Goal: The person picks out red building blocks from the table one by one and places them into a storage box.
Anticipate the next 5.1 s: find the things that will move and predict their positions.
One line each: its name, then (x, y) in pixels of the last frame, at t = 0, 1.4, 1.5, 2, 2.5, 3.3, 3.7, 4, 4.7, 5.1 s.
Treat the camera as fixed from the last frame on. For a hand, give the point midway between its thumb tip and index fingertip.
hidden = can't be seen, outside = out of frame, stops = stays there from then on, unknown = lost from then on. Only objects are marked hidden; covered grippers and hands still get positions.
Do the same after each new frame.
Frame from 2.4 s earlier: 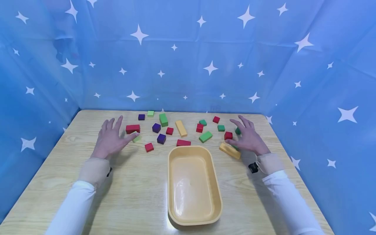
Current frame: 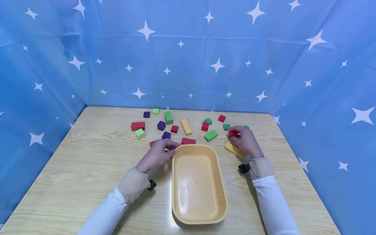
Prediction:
red cube block: (233, 134) (205, 136) (202, 138) (192, 150) (187, 155) (184, 161) stops
right hand: (235, 133) (207, 138) (204, 140) (194, 153) (188, 156) (185, 164) (185, 164) (184, 165) (186, 169) (190, 166)

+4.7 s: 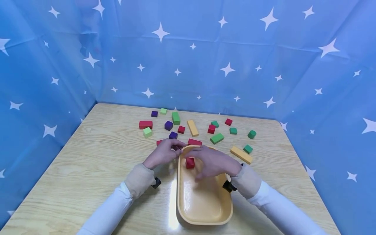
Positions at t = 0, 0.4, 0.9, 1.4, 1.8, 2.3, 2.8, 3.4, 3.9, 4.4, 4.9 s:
right hand: (193, 169) (197, 166) (204, 153) (216, 135) (222, 126) (226, 120) (227, 120) (227, 123) stops

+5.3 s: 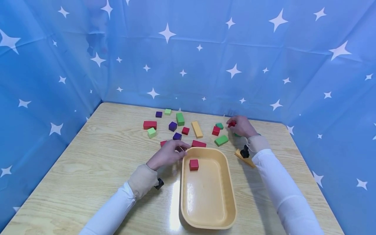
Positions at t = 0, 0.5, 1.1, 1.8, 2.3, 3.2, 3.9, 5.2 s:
flat red square block: (232, 124) (230, 125) (226, 128) (219, 135) (216, 143) (208, 159) (208, 168) (207, 167)
right hand: (233, 126) (232, 127) (228, 131) (220, 139) (217, 148) (210, 164) (209, 173) (209, 176)

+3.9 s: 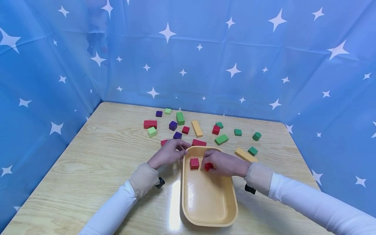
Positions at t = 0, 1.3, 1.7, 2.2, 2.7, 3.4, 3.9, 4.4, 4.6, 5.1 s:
right hand: (209, 171) (210, 174) (210, 171) (211, 164) (211, 150) (219, 133) stops

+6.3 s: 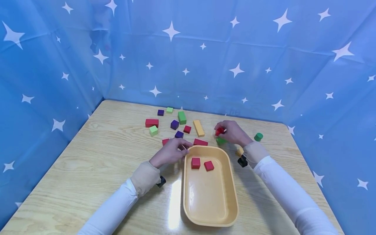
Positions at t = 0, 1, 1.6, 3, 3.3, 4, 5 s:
red cube block: (220, 131) (215, 141) (213, 146) (198, 175) (197, 180) stops
right hand: (221, 134) (217, 144) (215, 150) (200, 180) (199, 184) (199, 188) (208, 162)

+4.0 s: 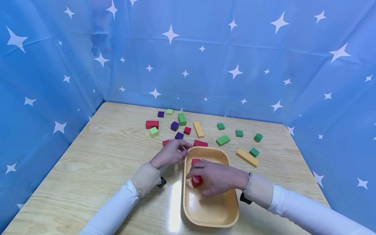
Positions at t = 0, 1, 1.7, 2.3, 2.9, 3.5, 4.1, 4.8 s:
long red rectangular block: (201, 144) (201, 144) (201, 144) (201, 144) (201, 144) (201, 144) (201, 142) (209, 136)
right hand: (199, 188) (208, 162) (210, 137) (205, 137) (203, 142) (201, 147) (202, 145) (210, 138)

